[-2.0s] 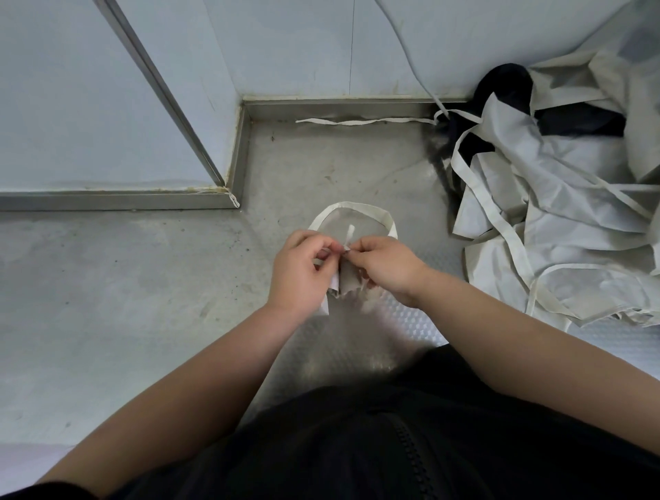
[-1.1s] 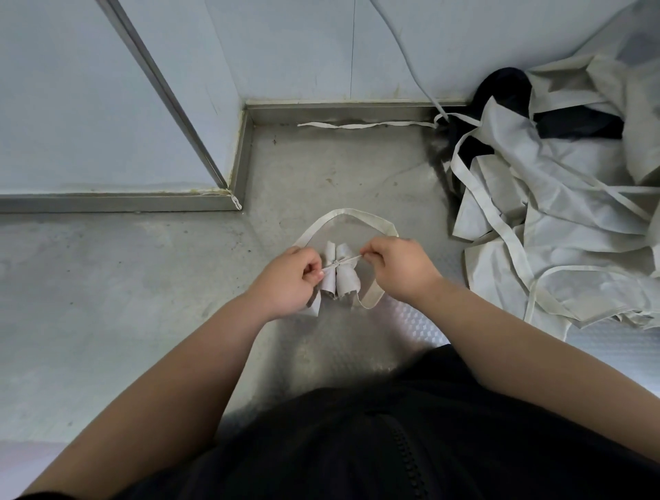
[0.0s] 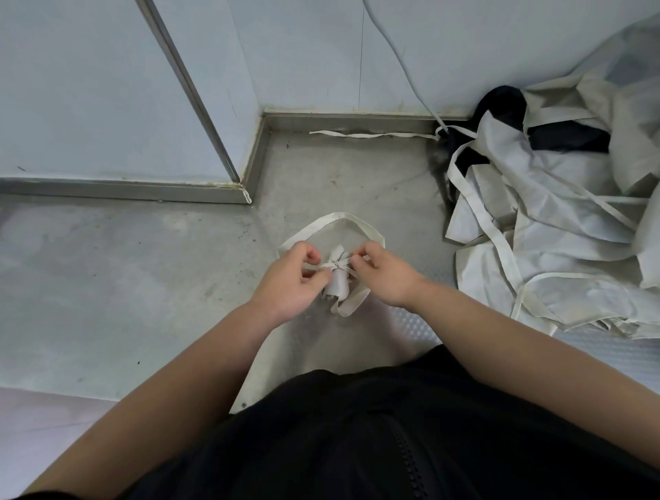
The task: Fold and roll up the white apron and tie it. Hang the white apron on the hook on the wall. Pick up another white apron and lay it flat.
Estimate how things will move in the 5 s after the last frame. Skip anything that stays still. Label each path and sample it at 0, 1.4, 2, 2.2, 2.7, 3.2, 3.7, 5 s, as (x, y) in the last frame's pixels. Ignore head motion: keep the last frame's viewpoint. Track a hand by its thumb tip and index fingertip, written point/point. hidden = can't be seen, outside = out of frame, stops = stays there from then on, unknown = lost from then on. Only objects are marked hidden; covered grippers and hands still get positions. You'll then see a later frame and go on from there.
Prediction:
rolled white apron: (336, 276) (191, 296) (74, 239) (41, 155) outside outside outside outside
left hand: (332, 269)/(324, 258) (31, 267)/(20, 272) outside unknown
right hand: (351, 255)/(348, 261) (199, 236)/(188, 252) outside outside unknown

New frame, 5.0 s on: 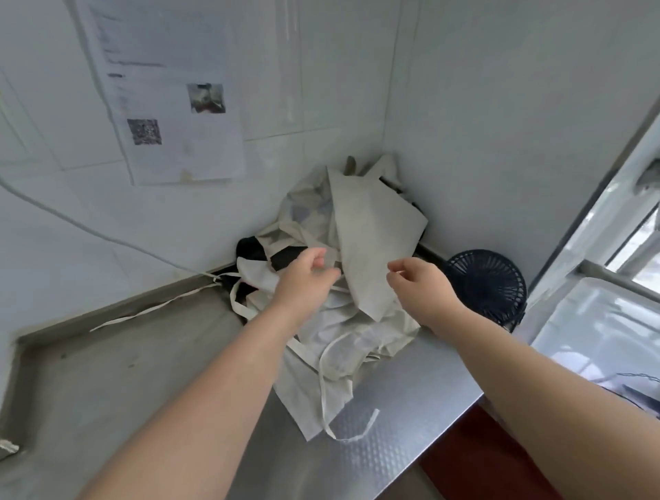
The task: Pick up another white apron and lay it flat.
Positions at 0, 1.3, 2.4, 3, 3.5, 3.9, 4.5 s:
white apron with utensil print: (356, 227) (334, 232) (307, 465) (192, 493) outside outside outside
left hand: (338, 265)/(327, 244) (307, 199)/(291, 190) (186, 331)/(205, 316) outside outside (46, 461)/(50, 453) outside
right hand: (390, 269)/(384, 261) (348, 198)/(343, 189) (204, 375)/(182, 341) (195, 265)/(233, 289) (68, 386)/(65, 237) (147, 229)/(167, 265) outside

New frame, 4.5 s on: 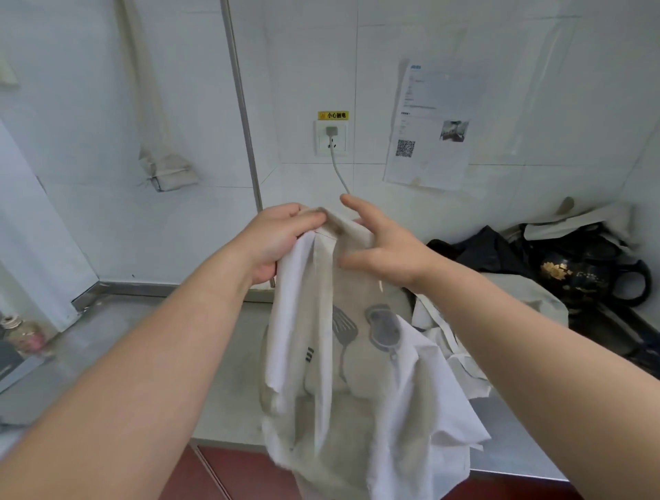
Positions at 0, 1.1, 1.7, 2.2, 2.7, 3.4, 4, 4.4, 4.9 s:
white apron with utensil print: (361, 366) (319, 468) outside outside (375, 427) (343, 329) (347, 358) (346, 350) (348, 350)
left hand: (328, 216)/(324, 224) (251, 406)/(262, 386) (264, 399)/(259, 399) (277, 403)/(284, 413) (310, 283)/(318, 278) (320, 247)/(321, 244) (325, 332)/(321, 326) (312, 320)/(322, 318) (323, 339)/(324, 343)
right hand: (342, 250)/(332, 197) (359, 416)/(358, 361) (426, 389)/(414, 407) (473, 395)/(460, 411) (432, 287)/(426, 285) (368, 252)/(385, 237) (366, 308)/(365, 312) (359, 269)/(363, 254) (333, 335)/(345, 321)

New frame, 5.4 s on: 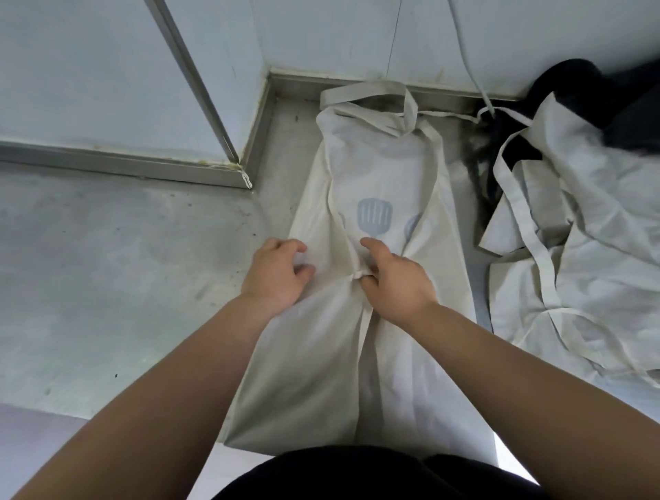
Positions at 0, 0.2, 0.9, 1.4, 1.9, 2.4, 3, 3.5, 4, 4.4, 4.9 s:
white apron with utensil print: (366, 289) (369, 286) (366, 283) (366, 286) (356, 286) (362, 286) (370, 283) (366, 289) (365, 282) (355, 260) (353, 249)
left hand: (310, 265)/(306, 249) (315, 259)/(292, 238) (313, 261)/(283, 254) (296, 251)/(284, 256) (262, 247)/(258, 248) (289, 259)/(291, 246) (419, 309)/(423, 298) (322, 232)/(320, 223) (339, 258)/(350, 234) (333, 207)/(344, 185) (341, 213)/(338, 217)
right hand: (365, 267)/(361, 232) (369, 273)/(345, 238) (347, 280)/(352, 265) (360, 270)/(355, 258) (379, 233)/(366, 238) (446, 220)/(473, 226) (427, 268)/(418, 265) (433, 277)/(442, 256) (397, 256)/(394, 252) (400, 187)/(398, 190) (401, 180)/(403, 168)

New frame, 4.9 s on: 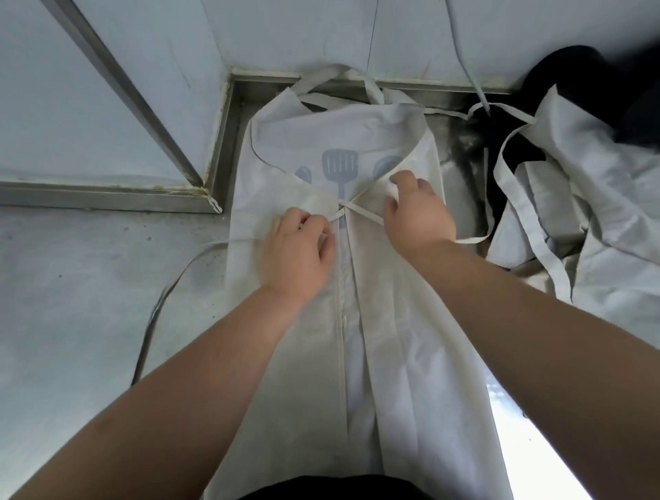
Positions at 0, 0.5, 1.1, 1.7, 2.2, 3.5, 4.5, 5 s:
white apron with utensil print: (345, 278) (346, 305) (355, 360) (342, 391) (343, 378) (349, 290) (346, 280) (345, 319)
left hand: (329, 239)/(326, 242) (320, 327)/(325, 305) (306, 487)/(311, 440) outside/(328, 467) outside/(324, 470) (347, 238)/(341, 213) (335, 205)/(334, 210) (301, 346)/(303, 328)
right hand: (394, 195)/(394, 180) (367, 323)/(382, 297) (384, 485)/(420, 446) outside outside/(378, 478) (423, 214)/(443, 198) (367, 269)/(381, 240) (377, 334)/(384, 306)

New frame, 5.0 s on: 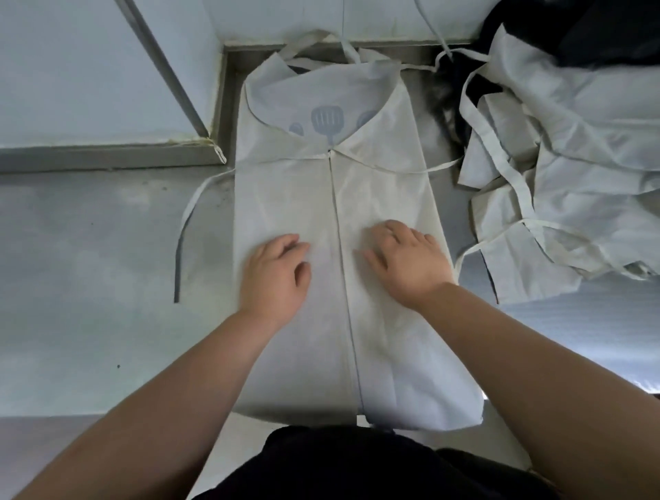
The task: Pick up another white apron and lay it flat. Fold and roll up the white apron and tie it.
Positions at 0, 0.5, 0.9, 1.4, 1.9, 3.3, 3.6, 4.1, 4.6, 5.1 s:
white apron with utensil print: (340, 242) (342, 253) (335, 232) (331, 251) (346, 254) (342, 260) (341, 259) (338, 261) (337, 255) (336, 241)
left hand: (304, 265)/(305, 258) (316, 326)/(290, 284) (313, 281)/(293, 251) (346, 406)/(326, 345) (392, 398)/(387, 350) (329, 415)/(322, 411) (317, 416)/(312, 393) (322, 419)/(316, 414) (290, 430)/(308, 386) (298, 352)/(305, 352)
right hand: (368, 248)/(373, 231) (372, 319)/(383, 280) (363, 275)/(373, 263) (395, 388)/(400, 324) (451, 377)/(461, 337) (392, 396)/(383, 388) (388, 399)/(380, 389) (369, 403)/(362, 392) (377, 406)/(370, 375) (377, 353)/(390, 365)

